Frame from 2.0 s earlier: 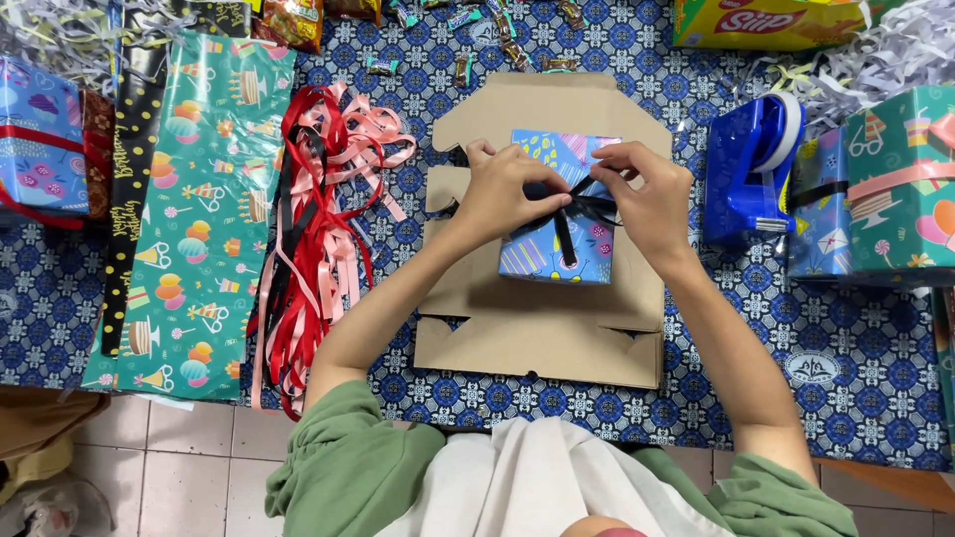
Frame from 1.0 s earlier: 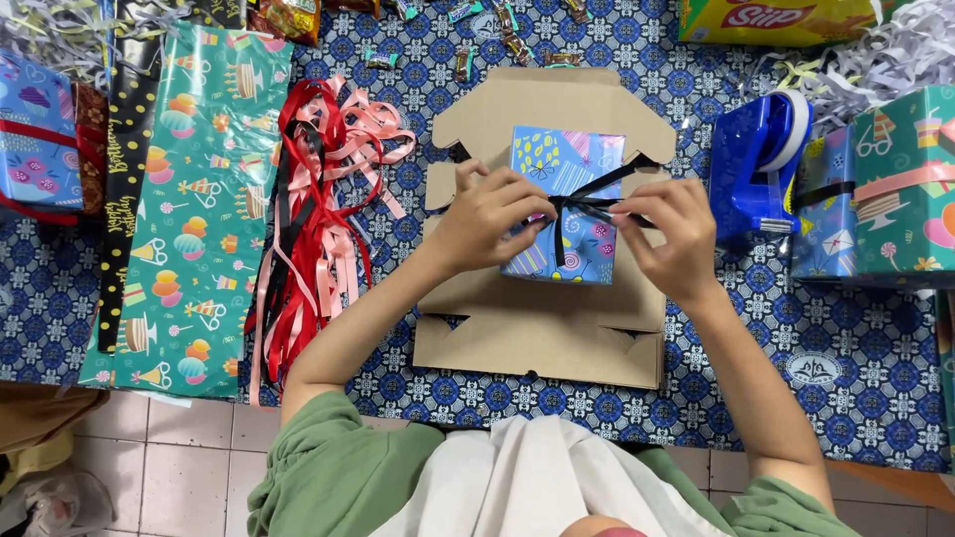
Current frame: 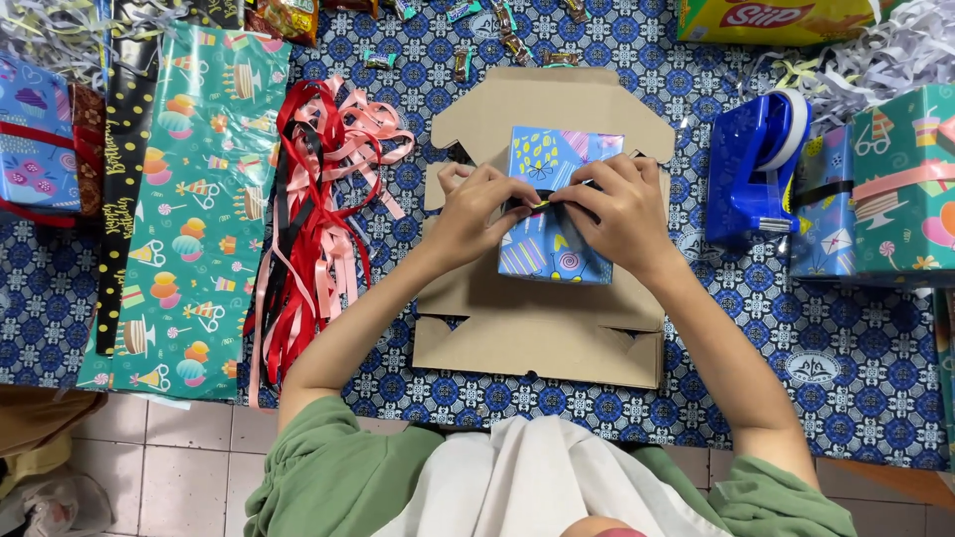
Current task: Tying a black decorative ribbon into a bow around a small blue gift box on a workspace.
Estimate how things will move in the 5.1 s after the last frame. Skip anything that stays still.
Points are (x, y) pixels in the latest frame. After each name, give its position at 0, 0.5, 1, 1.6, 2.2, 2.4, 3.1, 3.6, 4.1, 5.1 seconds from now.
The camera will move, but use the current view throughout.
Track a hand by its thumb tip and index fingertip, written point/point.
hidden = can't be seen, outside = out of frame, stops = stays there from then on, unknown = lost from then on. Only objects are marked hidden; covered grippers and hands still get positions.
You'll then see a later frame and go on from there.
black satin ribbon: (546, 198) (543, 200) (545, 201) (544, 201) (547, 199) (545, 199) (565, 201) (571, 189) stops
left hand: (525, 208)/(536, 198) (521, 212)/(523, 207) (508, 215)/(514, 206) (533, 214)/(528, 207) (533, 207)/(526, 206) (534, 207)/(526, 205) (520, 193)/(541, 180) (572, 172)/(584, 153) (550, 150)/(557, 134) (563, 124)/(580, 121)
right hand: (563, 196)/(560, 197) (567, 196)/(561, 198) (566, 196)/(562, 200) (566, 196)/(563, 196) (565, 197)/(563, 197) (567, 199)/(563, 195) (621, 189)/(606, 181) (601, 160)/(596, 127) (586, 210)/(580, 210) (559, 234)/(551, 228)

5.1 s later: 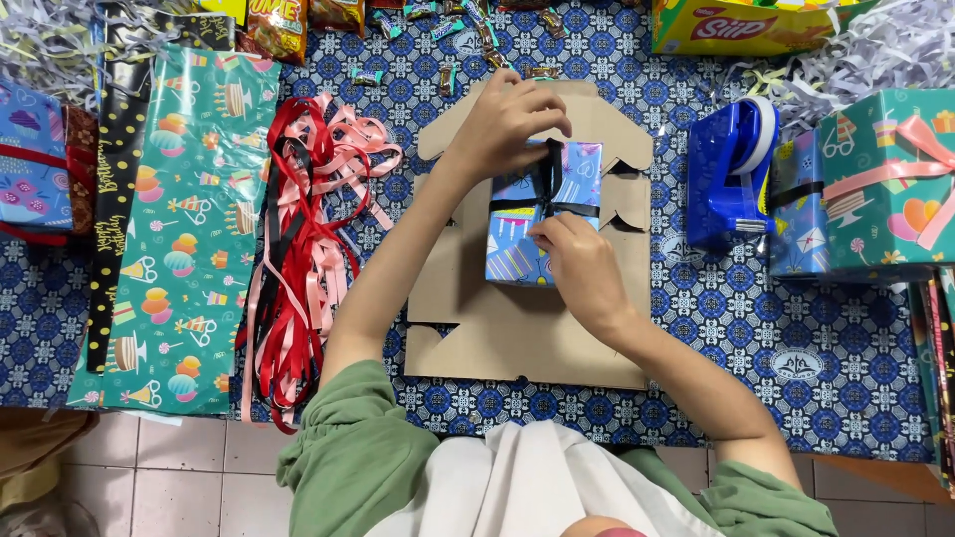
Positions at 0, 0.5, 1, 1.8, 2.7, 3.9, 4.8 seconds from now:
left hand: (544, 134)/(560, 131) (543, 139)/(587, 135) (549, 137)/(580, 129) (542, 165)/(540, 156) (556, 241)/(541, 174) (538, 239)/(538, 165) (476, 224)/(473, 180)
right hand: (544, 240)/(535, 234) (550, 250)/(540, 259) (547, 245)/(532, 254) (549, 210)/(555, 158) (551, 228)/(552, 170) (550, 236)/(553, 163) (634, 232)/(624, 180)

